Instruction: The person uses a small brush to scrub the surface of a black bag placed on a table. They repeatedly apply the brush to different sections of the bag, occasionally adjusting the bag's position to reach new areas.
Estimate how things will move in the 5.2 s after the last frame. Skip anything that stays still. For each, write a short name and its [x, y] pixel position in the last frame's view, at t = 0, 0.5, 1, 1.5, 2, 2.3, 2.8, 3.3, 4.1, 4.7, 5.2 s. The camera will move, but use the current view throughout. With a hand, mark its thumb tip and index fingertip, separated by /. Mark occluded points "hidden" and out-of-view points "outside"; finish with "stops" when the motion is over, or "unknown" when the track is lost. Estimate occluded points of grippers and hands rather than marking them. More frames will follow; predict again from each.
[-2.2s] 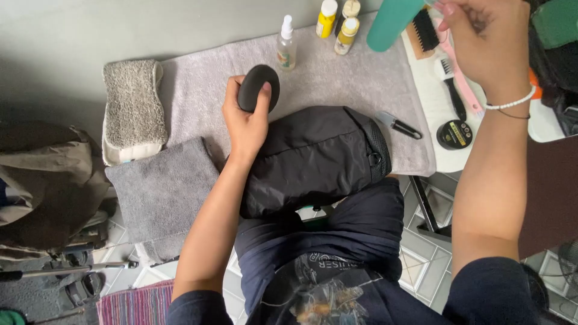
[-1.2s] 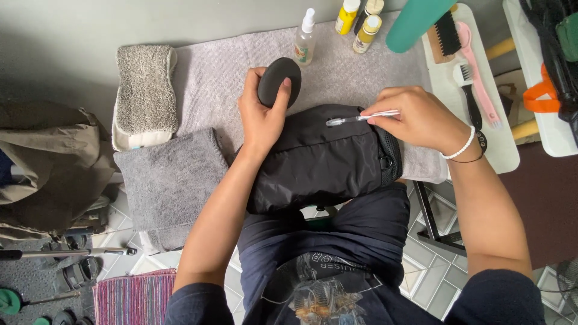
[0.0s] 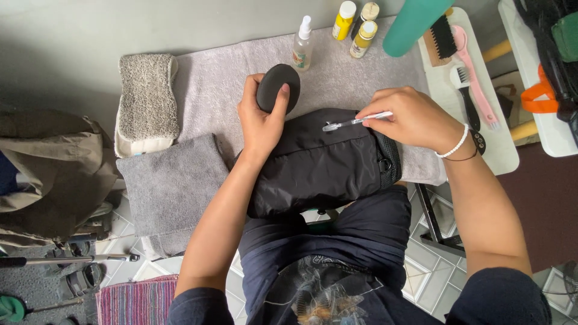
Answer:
small clear toothbrush: [357, 121] [353, 123] [347, 125] [344, 127] [344, 128] [351, 131] [358, 129] [356, 135] [363, 126] [368, 119] [373, 101]
round black sponge pad: [278, 89] [279, 89] [279, 89] [279, 90] [280, 91] [281, 91] [282, 92] [284, 92] [283, 93] [284, 94] [328, 143]
left hand: [282, 86]/[274, 83] [282, 85]/[273, 82] [282, 86]/[273, 83] [282, 86]/[273, 84] [282, 87]/[274, 84] [284, 87]/[275, 84] [289, 90]/[279, 91] [291, 90]/[281, 92] [291, 90]/[280, 91] [288, 92]/[284, 81] [323, 157]/[340, 140]
right hand: [370, 123]/[360, 123] [364, 125]/[355, 124] [357, 127]/[347, 128] [355, 128]/[345, 128] [353, 131]/[344, 130] [360, 133]/[352, 133] [364, 131]/[354, 127] [361, 137]/[353, 134] [372, 127]/[364, 125] [375, 124]/[367, 119] [374, 120]/[370, 109]

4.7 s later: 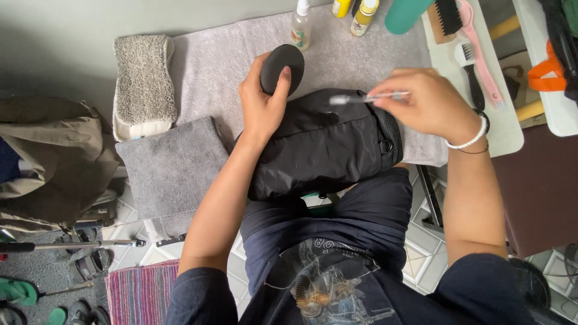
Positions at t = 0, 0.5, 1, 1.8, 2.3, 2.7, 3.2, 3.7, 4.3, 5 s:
small clear toothbrush: [368, 97] [374, 78] [371, 81] [372, 80] [406, 56] outside outside outside [345, 114] [344, 112]
round black sponge pad: [282, 71] [328, 123] [300, 127] [322, 124] [311, 95] [301, 93] [300, 91] [295, 83] [285, 74] [287, 75]
left hand: [286, 69]/[282, 57] [322, 137]/[340, 120] [305, 129]/[306, 128] [324, 129]/[334, 119] [306, 100]/[316, 84] [293, 101]/[305, 81] [291, 100]/[304, 81] [291, 92]/[295, 76] [277, 80]/[278, 64] [279, 82]/[280, 65]
right hand: [375, 102]/[367, 98] [375, 98]/[371, 88] [374, 100]/[371, 88] [374, 99]/[371, 87] [408, 79]/[404, 66] outside outside outside [352, 123]/[348, 116] [347, 121]/[346, 114]

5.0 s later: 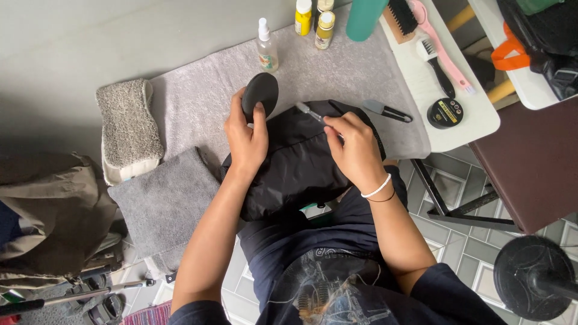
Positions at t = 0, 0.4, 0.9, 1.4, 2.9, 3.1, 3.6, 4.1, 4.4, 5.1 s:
small clear toothbrush: [322, 120] [323, 126] [323, 130] [325, 132] [329, 92] [330, 92] [416, 3] [367, 68] [343, 99] [349, 111]
round black sponge pad: [260, 97] [260, 97] [259, 96] [259, 96] [302, 115] [295, 118] [281, 106] [263, 95] [263, 89] [265, 95]
left hand: [254, 104]/[252, 89] [254, 104]/[253, 88] [253, 104]/[251, 88] [254, 103]/[252, 88] [298, 125]/[314, 105] [293, 128]/[304, 114] [271, 121]/[278, 97] [263, 113]/[276, 89] [268, 110]/[276, 84] [270, 109]/[278, 86]
right hand: [327, 128]/[324, 122] [330, 135]/[325, 128] [332, 137]/[327, 131] [333, 141]/[328, 135] [333, 108]/[331, 97] [334, 107]/[333, 97] [429, 5]/[424, 13] outside [358, 95]/[346, 92] [360, 110]/[355, 111]

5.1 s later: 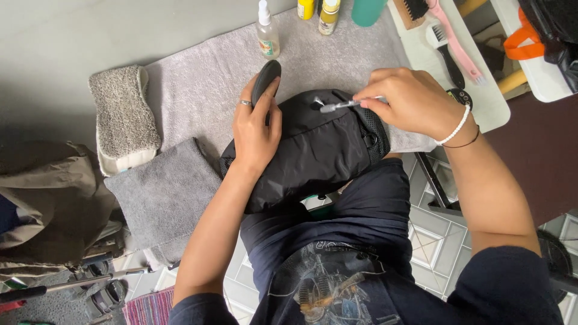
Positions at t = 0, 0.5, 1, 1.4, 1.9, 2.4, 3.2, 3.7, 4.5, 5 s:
small clear toothbrush: [353, 103] [357, 100] [362, 98] [365, 105] [341, 111] [353, 108] [341, 109] [336, 105] [334, 97] [337, 85]
right hand: [366, 102]/[359, 103] [374, 102]/[368, 107] [378, 100]/[370, 103] [381, 99]/[373, 101] [358, 107]/[351, 109] [367, 105]/[361, 110] [353, 105]/[349, 107] [347, 102]/[344, 104] [345, 100]/[339, 100] [339, 95]/[342, 91]

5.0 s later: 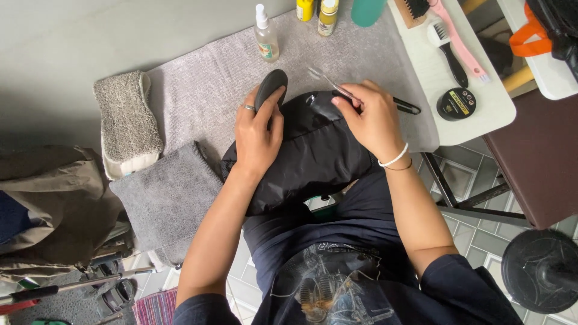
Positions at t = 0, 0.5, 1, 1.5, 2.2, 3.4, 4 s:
small clear toothbrush: [337, 88] [346, 81] stops
round black sponge pad: [270, 91] [305, 104] [315, 133] [312, 114] [308, 116] [251, 136] [272, 151]
left hand: [274, 105]/[283, 85] [305, 113]/[319, 94] [319, 136]/[327, 126] [310, 124]/[323, 109] [307, 128]/[322, 113] [250, 142]/[254, 132] [271, 160]/[277, 144]
right hand: [339, 98]/[342, 93] [345, 86]/[355, 102] [345, 85]/[359, 102] [345, 84]/[360, 103] [345, 86]/[358, 103] [345, 87]/[349, 94] [348, 84]/[347, 92]

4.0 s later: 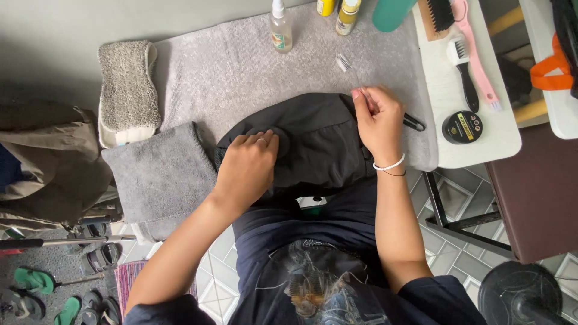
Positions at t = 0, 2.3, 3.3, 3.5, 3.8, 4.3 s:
small clear toothbrush: [356, 81] outside [373, 103] [373, 101] [377, 108] [373, 111]
round black sponge pad: [270, 144] [299, 106] stops
left hand: [268, 154]/[276, 138] [303, 117]/[303, 87] stops
right hand: [357, 89]/[356, 96] outside [387, 102]/[376, 103] [386, 99]/[377, 101] [391, 106]/[380, 106] [387, 108]/[377, 110]

